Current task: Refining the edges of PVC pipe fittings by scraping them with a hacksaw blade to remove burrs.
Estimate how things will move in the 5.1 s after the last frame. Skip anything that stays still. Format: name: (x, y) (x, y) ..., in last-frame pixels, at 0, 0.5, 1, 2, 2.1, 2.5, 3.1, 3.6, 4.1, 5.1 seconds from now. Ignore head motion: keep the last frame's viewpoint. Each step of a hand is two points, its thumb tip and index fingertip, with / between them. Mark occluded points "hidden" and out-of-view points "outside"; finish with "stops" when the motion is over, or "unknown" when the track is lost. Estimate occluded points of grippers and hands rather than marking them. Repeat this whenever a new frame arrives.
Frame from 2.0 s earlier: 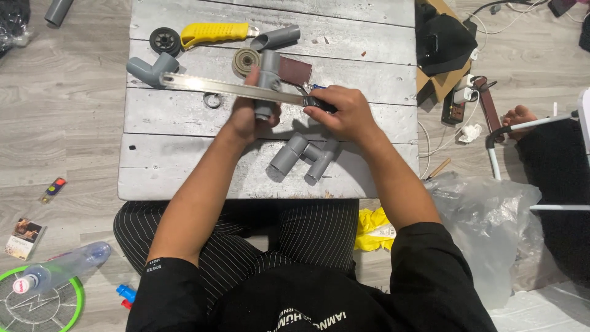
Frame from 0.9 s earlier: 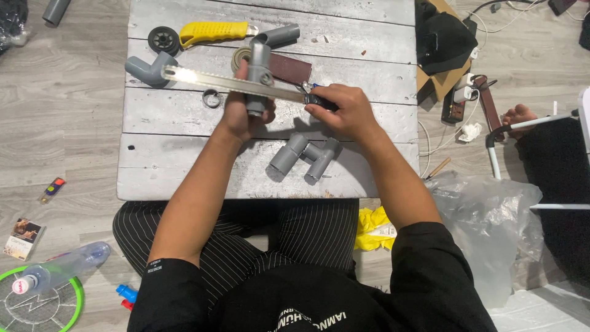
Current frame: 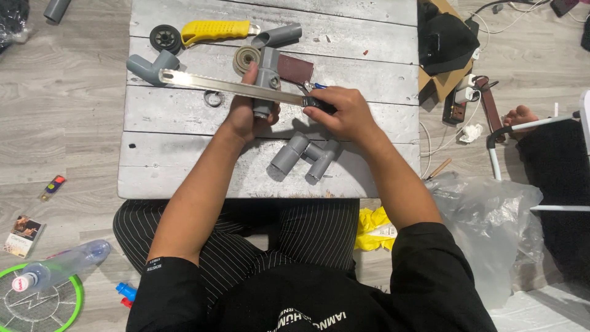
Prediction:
grey PVC valve fitting: (266, 81) (270, 84) (267, 81) (267, 82) (264, 80) (267, 81) (234, 66) (244, 68) (220, 59) (246, 35)
hacksaw blade with black taped handle: (248, 90) (246, 93) (246, 90) (245, 89) (245, 88) (243, 87) (267, 78) (296, 65) (489, 15) (369, 42)
left hand: (248, 64)/(276, 84) (253, 67)/(276, 82) (251, 64)/(274, 77) (252, 65)/(275, 81) (247, 63)/(274, 82) (249, 64)/(275, 80) (208, 55)/(250, 66) (221, 55)/(259, 76) (199, 49)/(237, 67) (224, 32)/(261, 42)
right hand: (307, 111)/(308, 96) (304, 113)/(306, 97) (306, 111)/(307, 95) (304, 111)/(305, 95) (306, 109)/(306, 94) (304, 111)/(305, 98) (322, 94)/(323, 83) (347, 68)/(347, 68) (475, 36)/(451, 40) (503, 104)/(506, 99)

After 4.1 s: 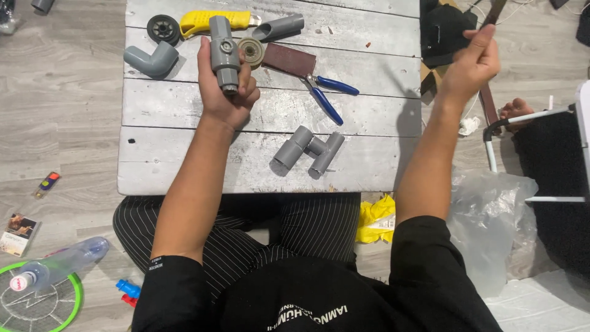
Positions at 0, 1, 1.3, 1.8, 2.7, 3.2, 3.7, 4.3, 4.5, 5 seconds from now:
grey PVC valve fitting: (224, 53) (252, 29) (267, 48) (252, 65) (273, 67) (246, 78) (239, 77) (247, 76) (250, 75) (259, 76)
hacksaw blade with black taped handle: (495, 11) (368, 80) stops
white smartphone: hidden (513, 59) (513, 59) (513, 59) (507, 84) (529, 77) (526, 78) (520, 85) (519, 88) (515, 98)
left hand: (203, 42)/(242, 62) (230, 25)/(267, 36) (262, 38)/(276, 36) (246, 56)/(261, 55) (266, 59)/(283, 63) (242, 70)/(254, 69) (234, 68)/(247, 68) (242, 67)/(256, 67) (246, 65)/(259, 67) (256, 66)/(267, 68)
right hand: (480, 33)/(455, 37) (502, 101)/(506, 96) (489, 93)/(504, 84) (464, 78)/(484, 54) (452, 94)/(476, 80) (434, 91)/(484, 77) (431, 87)/(472, 81) (428, 92)/(469, 87) (426, 95)/(467, 90) (423, 104)/(466, 99)

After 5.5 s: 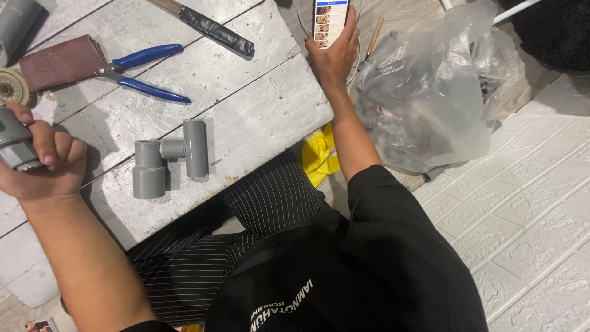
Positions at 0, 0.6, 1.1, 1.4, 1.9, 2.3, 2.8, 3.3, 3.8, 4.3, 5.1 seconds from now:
white smartphone: (330, 19) (323, 43) (313, 59) (313, 61) (312, 63) (311, 64) (311, 64) (313, 65) (327, 63) (346, 68) (346, 78)
left hand: outside/(21, 119) outside/(23, 123) outside/(21, 130) outside/(23, 130) outside/(23, 130) outside/(25, 131) outside/(25, 131) outside/(24, 132) outside/(25, 131) outside/(27, 131) outside/(30, 133)
right hand: (310, 38)/(352, 10) (303, 59)/(344, 30) (297, 76)/(331, 45) (296, 76)/(324, 56) (296, 78)/(321, 60) (294, 79)/(322, 55) (296, 79)/(332, 54) (295, 79)/(330, 56) (317, 65)/(354, 47) (359, 83)/(336, 53) (358, 97)/(333, 58)

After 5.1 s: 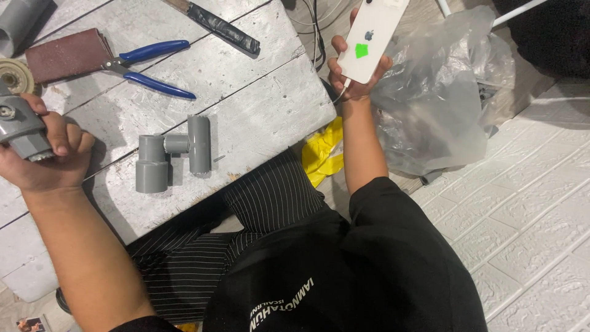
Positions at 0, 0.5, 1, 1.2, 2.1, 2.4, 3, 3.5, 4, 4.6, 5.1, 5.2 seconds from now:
grey PVC valve fitting: (19, 125) (19, 124) (17, 122) (16, 122) (11, 69) outside outside outside outside outside (12, 118) (12, 116)
hacksaw blade with black taped handle: (187, 7) (187, 7) (187, 7) (187, 7) (187, 7) (187, 7) (187, 7) (187, 7) (187, 7) (108, 2) (64, 36) (34, 65)
white smartphone: (371, 35) (368, 36) (348, 35) (339, 36) (354, 19) outside hidden hidden hidden hidden hidden hidden
left hand: outside/(36, 110) outside/(36, 109) outside/(35, 110) outside/(36, 110) outside/(41, 63) outside/(22, 68) outside/(40, 1) outside outside outside/(37, 145) outside/(27, 108) outside/(26, 109)
right hand: (384, 58)/(355, 11) (381, 59)/(353, 12) (345, 43)/(343, 23) (331, 44)/(338, 29) (343, 29)/(355, 18) (349, 5)/(354, 3) outside outside outside (164, 55)/(163, 44) (133, 86)/(129, 78) (117, 104)/(117, 94)

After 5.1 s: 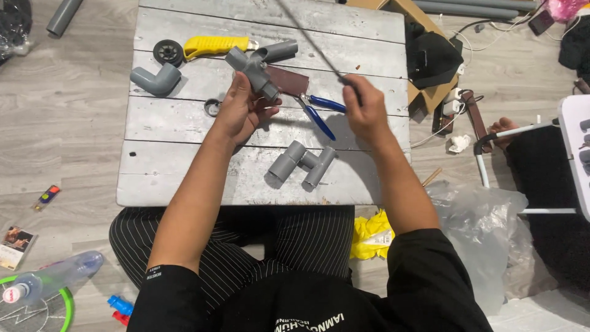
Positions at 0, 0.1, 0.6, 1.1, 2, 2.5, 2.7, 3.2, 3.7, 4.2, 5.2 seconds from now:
grey PVC valve fitting: (253, 73) (255, 72) (246, 61) (245, 58) (254, 54) (264, 48) (269, 49) (276, 49) (285, 53) (277, 50) (252, 40)
hacksaw blade with black taped handle: (313, 46) (289, 52) (272, 67) (269, 63) (262, 55) (265, 46) (269, 45) (269, 45) (268, 43) (271, 46) (276, 45)
left hand: (236, 72)/(256, 72) (239, 72)/(257, 72) (232, 61)/(248, 63) (231, 62)/(248, 59) (237, 54)/(255, 52) (248, 47)/(264, 43) (255, 49)/(269, 46) (261, 52)/(274, 49) (273, 57)/(283, 52) (257, 53)/(275, 49) (237, 48)/(256, 39)
right hand: (347, 86)/(339, 81) (334, 91)/(328, 87) (331, 94)/(325, 86) (327, 93)/(321, 85) (322, 87)/(321, 75) (328, 79)/(325, 67) (332, 77)/(326, 67) (333, 78)/(326, 67) (336, 79)/(326, 65) (338, 76)/(329, 63) (341, 74)/(334, 62)

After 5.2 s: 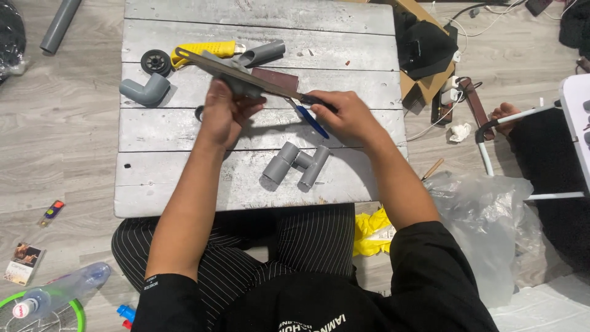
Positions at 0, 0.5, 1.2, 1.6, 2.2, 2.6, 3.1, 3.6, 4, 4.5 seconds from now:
grey PVC valve fitting: (232, 75) (248, 81) (241, 77) (242, 78) (237, 78) (251, 84) (245, 83) (242, 79) (252, 85) (252, 86)
left hand: (219, 80)/(236, 73) (234, 84)/(248, 78) (226, 83)/(244, 78) (223, 81)/(247, 81) (221, 82)/(246, 83) (234, 87)/(249, 86) (228, 85)/(245, 82) (223, 80)/(244, 83) (237, 88)/(255, 80) (238, 87)/(249, 83)

